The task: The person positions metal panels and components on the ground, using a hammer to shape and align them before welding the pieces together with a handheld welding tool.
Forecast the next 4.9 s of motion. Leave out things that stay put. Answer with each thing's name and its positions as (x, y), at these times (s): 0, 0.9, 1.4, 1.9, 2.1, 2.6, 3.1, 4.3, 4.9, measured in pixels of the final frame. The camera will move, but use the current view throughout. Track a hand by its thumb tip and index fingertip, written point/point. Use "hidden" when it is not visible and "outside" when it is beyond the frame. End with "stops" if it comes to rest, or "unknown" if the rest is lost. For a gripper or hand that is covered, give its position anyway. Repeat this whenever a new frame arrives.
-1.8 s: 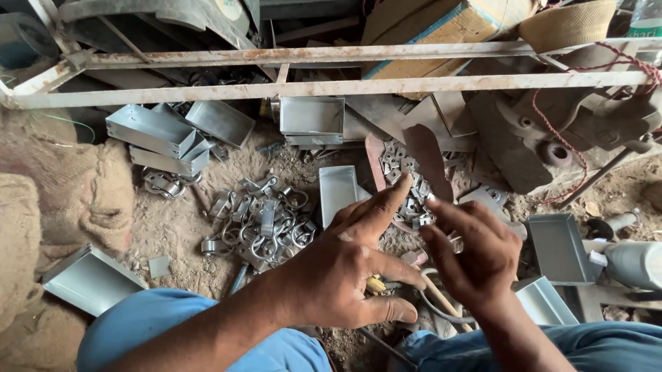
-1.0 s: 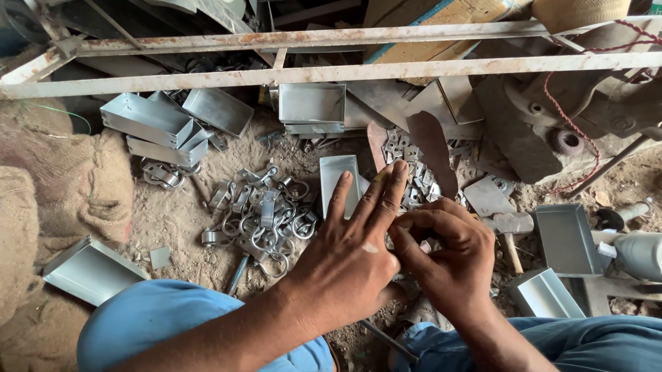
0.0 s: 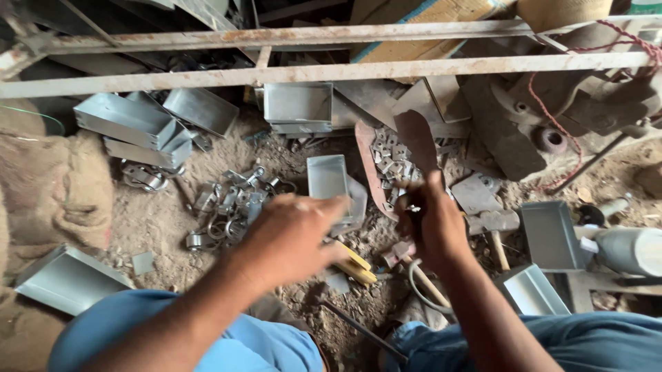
reddish-headed hammer with wooden handle: (419, 273) (419, 273) (419, 273) (419, 273) (419, 273) (419, 273) (419, 273) (407, 239) (390, 219)
steel punch chisel: (227, 269) (227, 269) (227, 269) (227, 269) (227, 269) (227, 269) (233, 247) (248, 147) (325, 162)
thin dark metal rod: (364, 331) (364, 331) (364, 331) (342, 296) (340, 287) (308, 294) stops
left hand: (340, 253)/(339, 208) (313, 210)/(304, 194) (338, 218)/(334, 228) (331, 219)/(332, 223) (336, 217)/(334, 199) (316, 214)/(311, 226) (237, 249)/(213, 252) (255, 153)/(253, 152) (343, 165)/(334, 159)
right hand: (427, 183)/(401, 197) (426, 240)/(433, 239) (392, 268)/(393, 267) (371, 316)/(373, 314) (371, 311)/(370, 314) (357, 291)/(358, 288) (449, 220)/(452, 221) (421, 261)/(413, 247) (396, 236)/(400, 245)

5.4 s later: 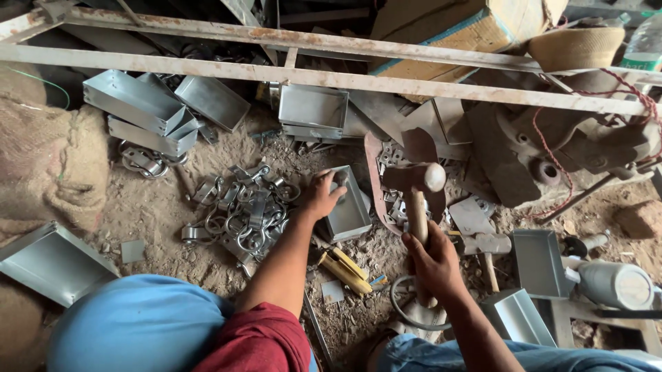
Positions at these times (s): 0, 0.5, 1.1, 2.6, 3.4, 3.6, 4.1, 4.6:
open sheet-metal box: (348, 205) (348, 205) (348, 205) (383, 182) (443, 187) (439, 196) (451, 200) (436, 195)
reddish-headed hammer with wooden handle: (417, 210) (413, 215) (464, 179) (378, 334) stops
left hand: (347, 186)/(340, 173) (346, 197)/(339, 190) (348, 203)/(339, 196) (369, 197)/(375, 186) (403, 212)/(415, 203) (400, 207)/(411, 198) (394, 195)/(407, 186) (383, 183)/(397, 173)
right hand: (404, 235)/(405, 232) (403, 239)/(409, 241) (428, 195)/(425, 201) (372, 285)/(383, 282) (360, 277)/(364, 224) (393, 305)/(390, 264) (401, 244)/(425, 183) (451, 226)/(467, 188)

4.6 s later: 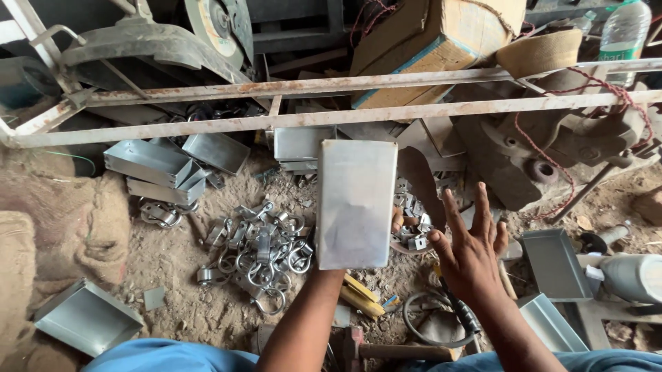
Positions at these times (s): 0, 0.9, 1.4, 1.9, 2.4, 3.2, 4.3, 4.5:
open sheet-metal box: (357, 205) (360, 205) (370, 210) (384, 221) (352, 205) (348, 223) (352, 229) (352, 229)
reddish-headed hammer with wooden handle: (388, 351) (388, 351) (388, 351) (388, 351) (388, 351) (391, 343) (427, 243) (424, 245)
steel punch chisel: hidden hidden hidden hidden hidden (329, 229) (350, 205) (347, 207)
left hand: (368, 200)/(382, 190) (361, 197)/(375, 191) (369, 208)/(383, 206) (377, 209)/(392, 209) (359, 211)/(367, 213) (335, 232)/(326, 237) (359, 211)/(351, 200) (358, 213)/(347, 199)
right hand: (434, 232)/(447, 195) (420, 244)/(434, 199) (358, 291)/(373, 232) (400, 247)/(423, 199) (409, 261)/(396, 265) (386, 346)/(369, 350) (432, 259)/(428, 282) (430, 263)/(429, 285)

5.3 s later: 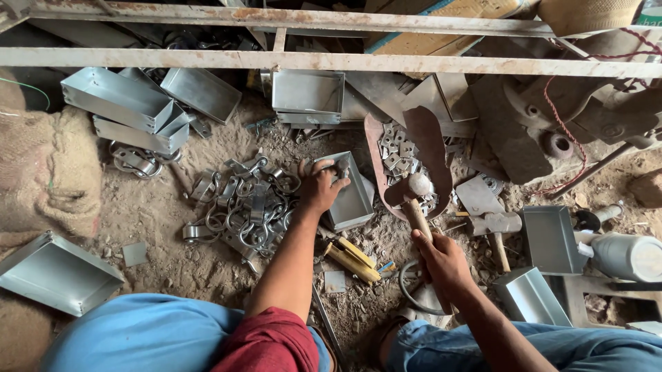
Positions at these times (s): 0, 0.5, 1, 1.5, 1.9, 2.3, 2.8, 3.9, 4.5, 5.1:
reddish-headed hammer with wooden handle: (416, 215) (412, 213) (389, 190) (390, 186) (390, 183) (425, 189) (450, 180) (414, 169) (393, 175) (376, 180)
steel punch chisel: (340, 169) (340, 173) (341, 176) (346, 177) (341, 164) (335, 157) (339, 163) (330, 156) stops
left hand: (349, 181)/(339, 176) (348, 184)/(335, 179) (351, 189)/(337, 182) (355, 189)/(342, 182) (352, 177)/(339, 168) (345, 168)/(330, 161) (349, 176)/(335, 168) (340, 166)/(327, 160) (343, 173)/(330, 165) (341, 172)/(332, 166)
right hand: (417, 234)/(415, 254) (414, 232)/(413, 251) (392, 212)/(400, 231) (543, 158)/(519, 166) (399, 201)/(414, 225) (434, 207)/(433, 231) (459, 202)/(450, 222) (415, 195)/(415, 212) (517, 154)/(500, 179) (384, 201)/(394, 219)

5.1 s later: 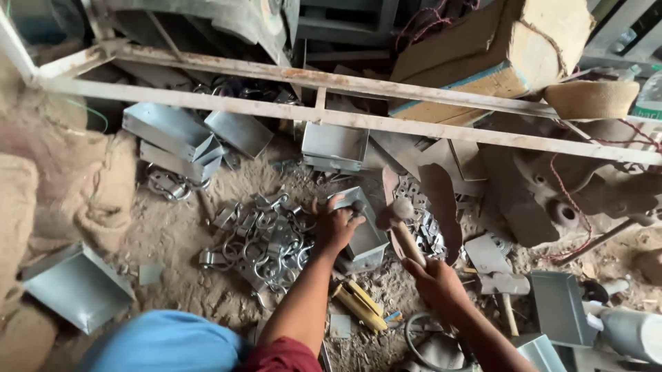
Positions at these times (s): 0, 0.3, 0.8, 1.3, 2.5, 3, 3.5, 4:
reddish-headed hammer with wooden handle: (408, 241) (456, 224) (515, 210) (540, 212) hidden (415, 226) (501, 198) (546, 225)
steel punch chisel: (356, 209) (353, 200) (356, 212) (357, 206) (359, 207) (349, 195) (351, 199) (353, 207)
left hand: (363, 222)/(354, 215) (361, 211)/(351, 204) (360, 221)/(350, 218) (363, 216)/(352, 210) (365, 219)/(353, 210) (359, 202)/(350, 202) (359, 211)/(347, 204) (359, 219)/(348, 213)
right hand: (407, 259)/(415, 279) (447, 249)/(445, 268) (494, 236)/(486, 254) (510, 241)/(495, 256) (465, 212)/(459, 231) (409, 250)/(415, 271) (480, 229)/(476, 239) (411, 220)/(411, 235)

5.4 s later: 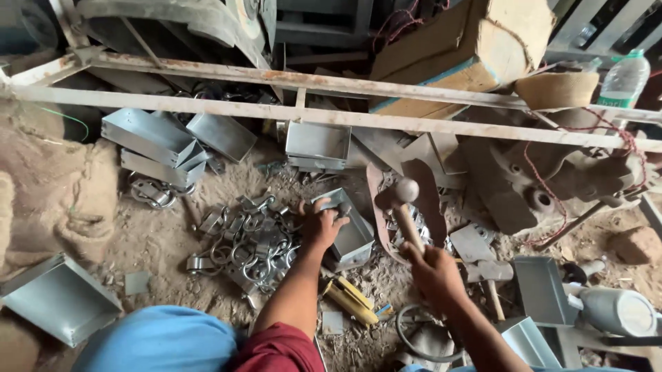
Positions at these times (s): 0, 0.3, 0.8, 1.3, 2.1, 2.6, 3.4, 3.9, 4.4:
open sheet-metal box: (348, 226) (348, 226) (348, 226) (348, 226) (357, 246) (361, 241) (358, 253) (357, 248) (357, 248)
reddish-headed hammer with wooden handle: (408, 224) (385, 225) (387, 309) (358, 364) outside stops
steel punch chisel: (342, 210) (349, 220) (344, 203) (299, 241) (222, 306) stops
left hand: (349, 220)/(338, 215) (353, 228)/(343, 224) (350, 210)/(340, 208) (221, 285)/(217, 277) (300, 278)/(295, 274) (345, 206)/(327, 217) (367, 212)/(351, 224) (352, 206)/(337, 221) (351, 210)/(340, 212)
right hand: (406, 247)/(406, 264) (377, 242)/(383, 256) (403, 331)/(409, 326) (379, 364)/(381, 358) (362, 282)/(362, 279) (353, 266)/(361, 231) (349, 228)/(347, 230) (353, 231)/(346, 229) (357, 229)/(355, 226)

